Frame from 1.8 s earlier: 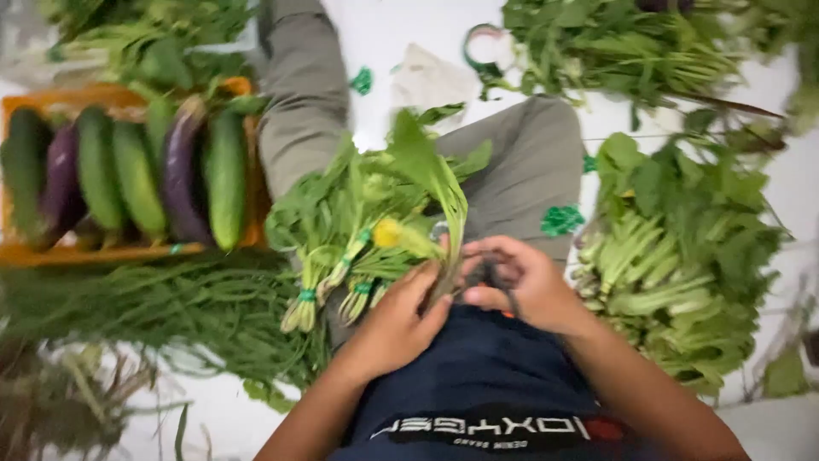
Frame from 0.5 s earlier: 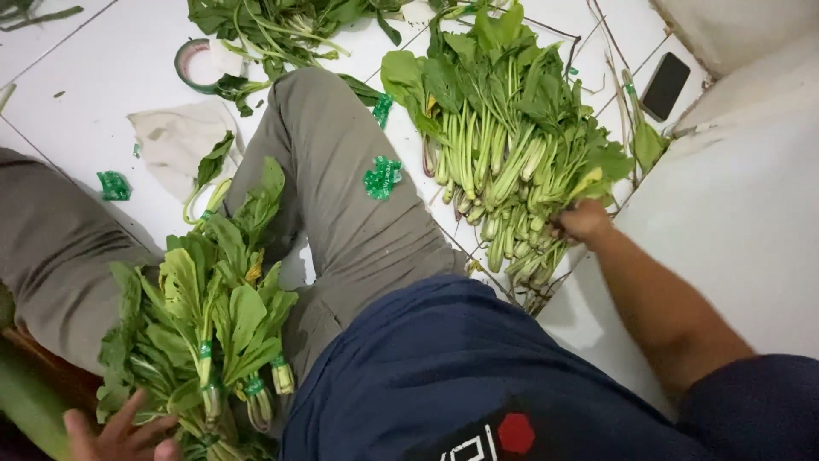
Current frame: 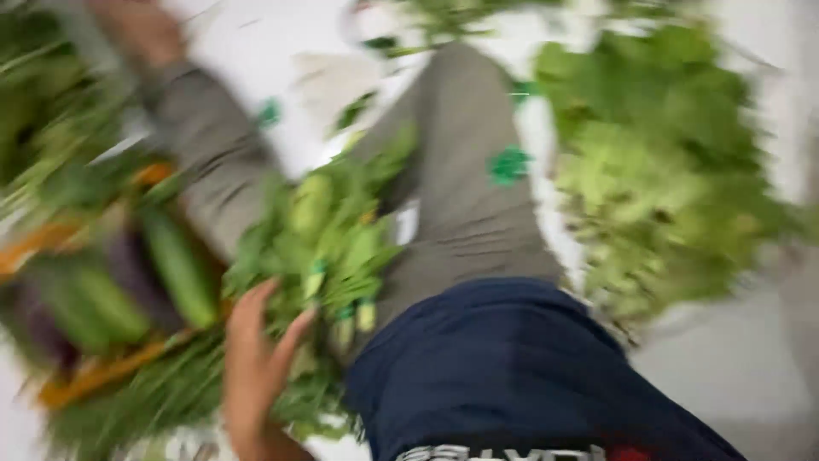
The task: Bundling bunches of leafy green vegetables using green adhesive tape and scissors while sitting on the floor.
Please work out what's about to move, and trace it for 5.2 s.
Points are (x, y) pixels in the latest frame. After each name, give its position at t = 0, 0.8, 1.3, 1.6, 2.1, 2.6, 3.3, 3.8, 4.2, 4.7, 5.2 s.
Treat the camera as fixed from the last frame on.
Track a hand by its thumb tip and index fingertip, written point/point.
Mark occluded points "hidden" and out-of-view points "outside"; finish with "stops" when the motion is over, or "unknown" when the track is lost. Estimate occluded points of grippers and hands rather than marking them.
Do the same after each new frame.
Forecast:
black and orange scissors: (637, 207) (506, 79) (465, 95) (466, 73) (437, 148) (442, 335) (437, 326) (441, 328) (441, 337) stops
thin, sparse stalk of greens: (315, 250) (323, 255) (327, 245) (328, 239) (339, 218) (359, 213) (364, 224) (365, 227) (363, 243) (356, 244) (347, 253)
strip of green tape: (316, 270) (318, 281) (321, 270) (321, 265) (298, 274) (374, 269) (387, 275) (386, 273) (388, 285) stops
left hand: (305, 323)/(272, 285) (323, 310)/(306, 297) (319, 296)/(309, 295) (318, 290)/(309, 289) (278, 297)/(291, 293) (361, 301)/(364, 291) (377, 310)/(373, 304) (375, 308)/(374, 279) (388, 318)/(363, 297) (389, 315)/(360, 304) (386, 315)/(360, 307)
right hand: (769, 216)/(764, 218) (506, 107)/(505, 73) (490, 84)/(477, 76) (493, 60)/(477, 62) (409, 173)/(412, 125) (437, 379)/(414, 343) (438, 372)/(408, 330) (446, 373)/(421, 320) (448, 383)/(423, 334) stops

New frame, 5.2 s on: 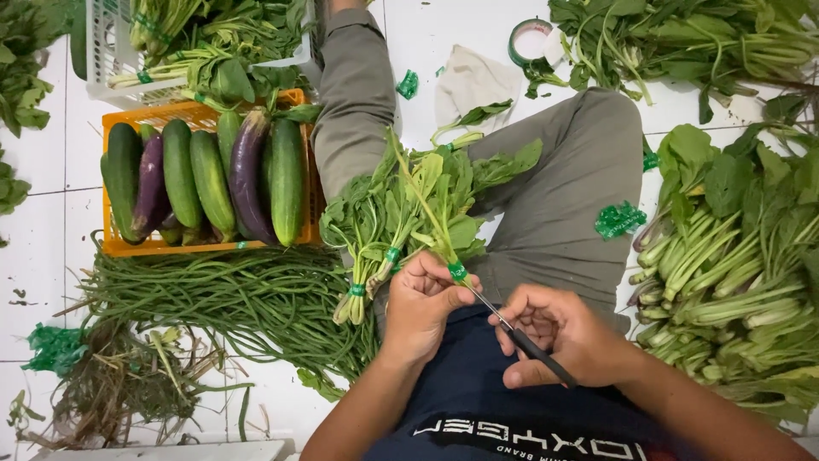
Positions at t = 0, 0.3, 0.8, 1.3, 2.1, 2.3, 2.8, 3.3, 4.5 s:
black and orange scissors: (521, 338) (517, 335) (503, 322) (504, 322) (509, 322) (509, 322) (515, 321) (569, 273) (546, 279)
thin, sparse stalk of greens: (435, 224) (425, 231) (405, 228) (417, 220) (426, 226) (425, 226) (432, 228) (443, 244) (457, 259)
strip of green tape: (457, 270) (457, 272) (442, 262) (450, 258) (458, 265) (460, 265) (461, 265) (460, 275) (486, 299)
left hand: (470, 297)/(445, 279) (470, 296)/(446, 280) (445, 284)/(433, 274) (448, 273)/(443, 269) (455, 277)/(450, 278) (456, 277)/(453, 276) (458, 279)/(454, 277) (468, 281)/(469, 274) (485, 298)/(471, 302)
right hand: (515, 384)/(505, 327) (508, 379)/(500, 322) (496, 367)/(487, 308) (507, 376)/(489, 309) (514, 376)/(497, 310) (501, 369)/(501, 308) (516, 370)/(504, 311) (541, 316)/(556, 257) (510, 297)/(535, 257)

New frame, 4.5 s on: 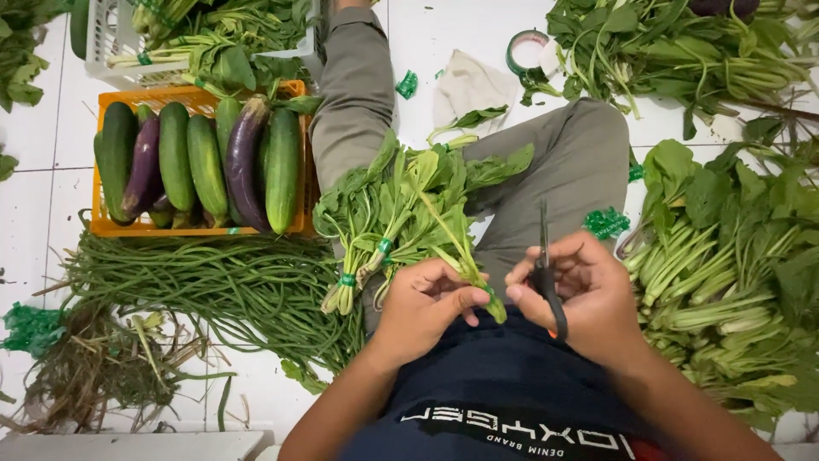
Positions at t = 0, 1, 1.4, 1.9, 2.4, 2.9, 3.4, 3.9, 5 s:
black and orange scissors: (545, 277) (525, 295) (535, 280) (554, 255) (667, 223) (613, 245) (506, 290) (681, 249) (798, 250)
thin, sparse stalk of greens: (461, 254) (465, 258) (452, 259) (439, 265) (374, 249) (395, 243) (444, 246) (570, 213) hidden
strip of green tape: (488, 293) (491, 285) (493, 281) (509, 276) (637, 210) hidden hidden hidden hidden
left hand: (486, 292)/(472, 296) (489, 290)/(481, 275) (472, 270)/(471, 267) (475, 274)/(470, 272) (399, 252)/(391, 247) (421, 246)/(420, 232) (447, 232)/(476, 228) (399, 224)/(413, 190) (381, 256)/(366, 247)
right hand: (510, 293)/(535, 255) (494, 292)/(517, 265) (503, 285)/(529, 252) (524, 265)/(546, 235) (652, 215)/(681, 196) (594, 243)/(615, 221) (480, 294)/(495, 266) (648, 253)/(655, 230) (757, 244)/(778, 256)

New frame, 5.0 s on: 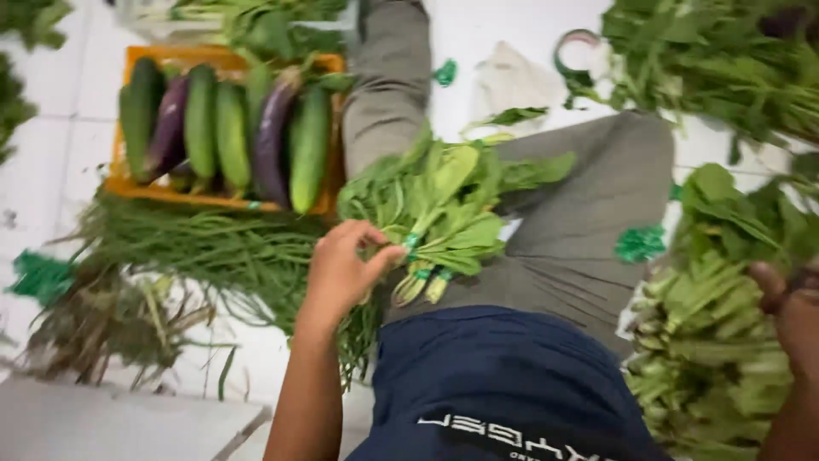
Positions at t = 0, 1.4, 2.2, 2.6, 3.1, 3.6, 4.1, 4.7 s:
black and orange scissors: (801, 279) (552, 348) (537, 345) (629, 302) (564, 308) (561, 302) (570, 298) (738, 246)
bunch of broad-leaf greens: (435, 202) (485, 167) (455, 182) (519, 195) (500, 190) (597, 215) (533, 187) (452, 206)
strip of green tape: (412, 239) (493, 267) (496, 274) (512, 302) (517, 296) (513, 287) (522, 286) (705, 226)
left hand: (396, 255)/(381, 245) (485, 288)/(497, 268) (493, 298)/(500, 281) (502, 319)/(515, 301) (510, 317)/(507, 304) (508, 297)/(531, 275) (480, 264)/(502, 276) (425, 251)/(454, 243)
right hand: (762, 270)/(781, 284) (537, 395)/(529, 329) (522, 389)/(519, 326) (594, 342)/(619, 288) (535, 318)/(566, 282) (531, 301)/(562, 271) (542, 302)/(576, 273) (719, 237)/(755, 222)

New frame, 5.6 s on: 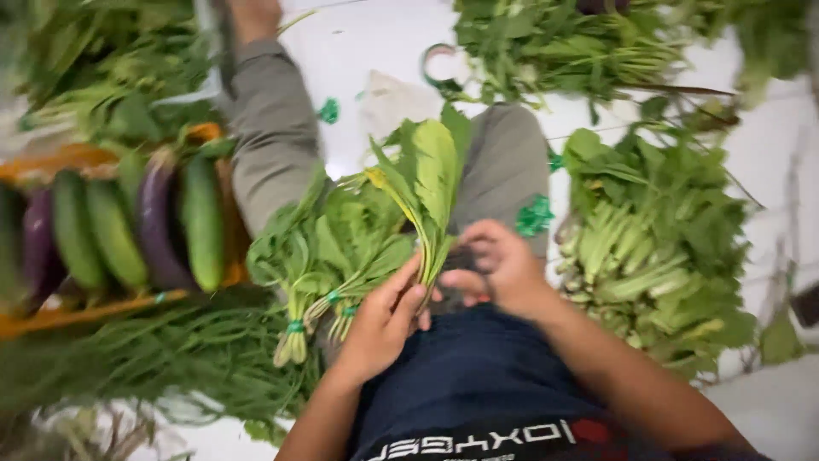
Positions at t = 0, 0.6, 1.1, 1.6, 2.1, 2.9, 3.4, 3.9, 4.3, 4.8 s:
black and orange scissors: (461, 260) (655, 188) (585, 201) (649, 208) (622, 183) (469, 342) (467, 336) (458, 332) (471, 308) (478, 294)
bunch of broad-leaf greens: (426, 205) outside (566, 176) (578, 169) stops
bunch of long-stemmed greens: (290, 271) (290, 271) (290, 271) (281, 262) (198, 264) (370, 243) (368, 249) (364, 246) (405, 257) (376, 243)
strip of green tape: hidden hidden hidden hidden hidden (389, 280) (393, 285) (393, 280) (433, 302) (403, 275)
left hand: (417, 290)/(426, 255) (363, 286)/(334, 225) (298, 282)/(256, 259) (295, 303)/(281, 305) (188, 288)/(185, 291) (382, 288)/(373, 267) (389, 294)/(376, 270) (393, 294)/(379, 271) (423, 309)/(410, 286) (396, 284)/(387, 264)
right hand: (451, 276)/(464, 240) (632, 172)/(669, 162) (571, 202)/(590, 205) (632, 195)/(639, 196) (602, 179)/(620, 164) (475, 395)/(455, 333) (473, 385)/(454, 329) (459, 381)/(448, 320) (471, 346)/(478, 294) (463, 331)/(472, 264)

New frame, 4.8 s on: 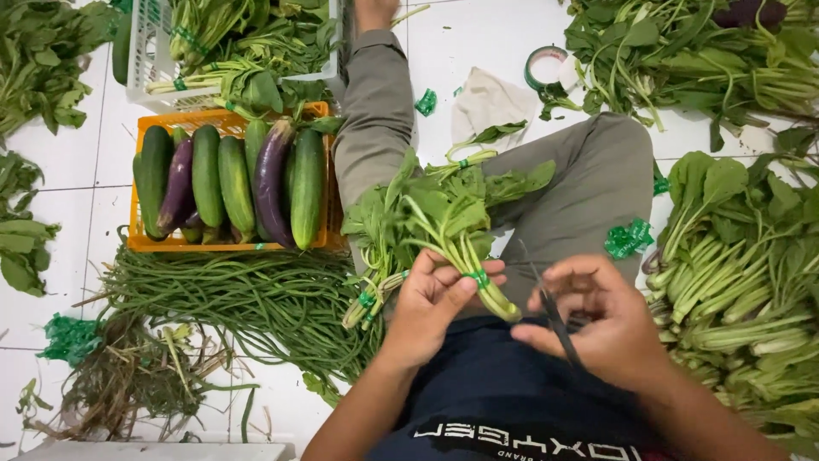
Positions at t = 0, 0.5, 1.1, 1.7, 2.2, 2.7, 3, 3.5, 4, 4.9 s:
black and orange scissors: (553, 311) (541, 293) (525, 306) (569, 261) (716, 217) (670, 247) (644, 245) (515, 289) (608, 283) (703, 236)
bunch of long-stemmed greens: (458, 241) (479, 253) (471, 249) (416, 266) (352, 276) (366, 277) (377, 270) (457, 244) (534, 269) (685, 215)
strip of green tape: (479, 277) (504, 299) (515, 288) (525, 278) hidden hidden hidden hidden hidden hidden
left hand: (470, 284)/(463, 263) (495, 307)/(490, 278) (493, 283)/(496, 263) (416, 279)/(412, 315) (349, 264)/(354, 304) (364, 261)/(367, 300) (380, 256)/(387, 289) (484, 259)/(519, 228) (441, 303)/(444, 266) (390, 278)/(375, 259)
right hand: (530, 345)/(553, 280) (523, 314)/(548, 255) (503, 303)/(529, 271) (550, 274)/(570, 231) (702, 214)/(745, 186) (648, 245)/(677, 201) (623, 244)/(650, 204) (497, 310)/(502, 268) (583, 296)/(576, 272) (676, 241)/(701, 229)

